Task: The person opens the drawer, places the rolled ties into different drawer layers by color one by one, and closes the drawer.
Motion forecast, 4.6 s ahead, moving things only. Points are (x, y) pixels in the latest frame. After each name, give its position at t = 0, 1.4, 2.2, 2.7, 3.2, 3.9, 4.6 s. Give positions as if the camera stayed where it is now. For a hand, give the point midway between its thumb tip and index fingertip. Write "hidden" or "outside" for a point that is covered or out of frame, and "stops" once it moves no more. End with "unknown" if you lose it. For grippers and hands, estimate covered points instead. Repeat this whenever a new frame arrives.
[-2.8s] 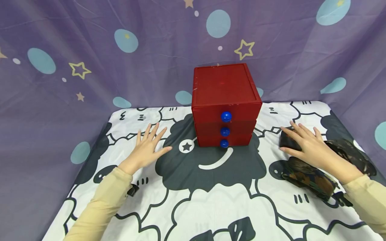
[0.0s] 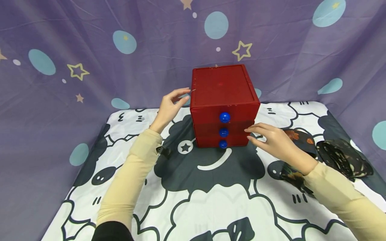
red plastic drawer with blue knob: (225, 113) (225, 113) (225, 113) (224, 113) (225, 115) (225, 121) (226, 125)
right hand: (243, 136) (225, 119) (219, 119) (219, 119) (219, 121) (220, 127) (220, 136)

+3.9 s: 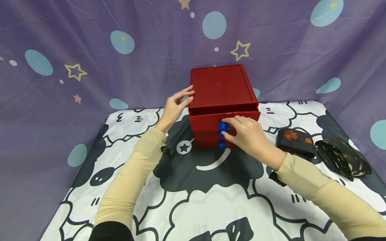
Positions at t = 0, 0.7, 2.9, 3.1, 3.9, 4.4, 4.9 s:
red plastic drawer with blue knob: (224, 121) (224, 126) (226, 134) stops
right hand: (218, 128) (218, 136) (221, 160) (221, 162) (220, 167) stops

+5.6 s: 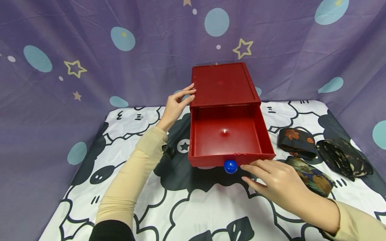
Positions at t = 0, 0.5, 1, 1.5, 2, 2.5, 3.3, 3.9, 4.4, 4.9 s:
right hand: (238, 174) (249, 178) (261, 180) (272, 174) (284, 170) (291, 167) (296, 163) (296, 166) stops

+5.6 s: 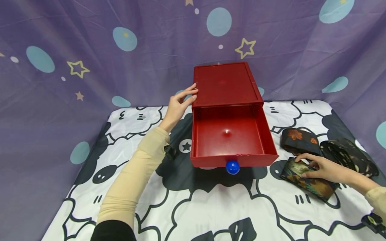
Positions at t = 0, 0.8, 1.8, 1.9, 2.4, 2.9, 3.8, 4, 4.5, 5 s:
rolled navy, green and gold floral tie: (308, 178) (309, 180) (310, 173) (311, 172) (316, 161) (322, 153) (294, 130) (284, 128) (262, 125) (248, 130)
right hand: (294, 169) (292, 168) (293, 157) (293, 155) (297, 144) (303, 133) (275, 111) (265, 110) (245, 109) (232, 113)

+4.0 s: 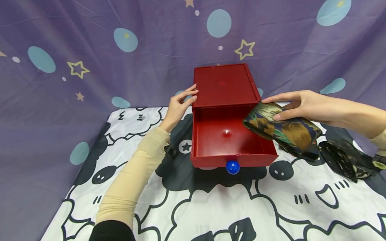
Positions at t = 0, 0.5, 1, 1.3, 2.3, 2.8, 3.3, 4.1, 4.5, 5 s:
rolled navy, green and gold floral tie: (283, 128) (262, 125) (248, 130) (242, 131) (226, 132) stops
right hand: (264, 110) (245, 109) (232, 114) (228, 115) (221, 118) (223, 119) (223, 120) (226, 122) (230, 123) (235, 123)

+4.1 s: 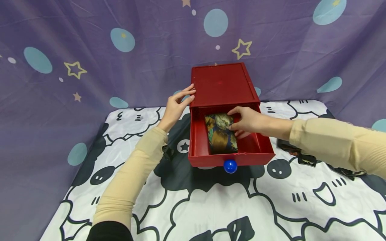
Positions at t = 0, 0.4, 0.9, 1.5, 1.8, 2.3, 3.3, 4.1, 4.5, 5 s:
right hand: (223, 122) (227, 122) (232, 122) (237, 128) (242, 134) (245, 146) (237, 171) (227, 172) (225, 171) (223, 170)

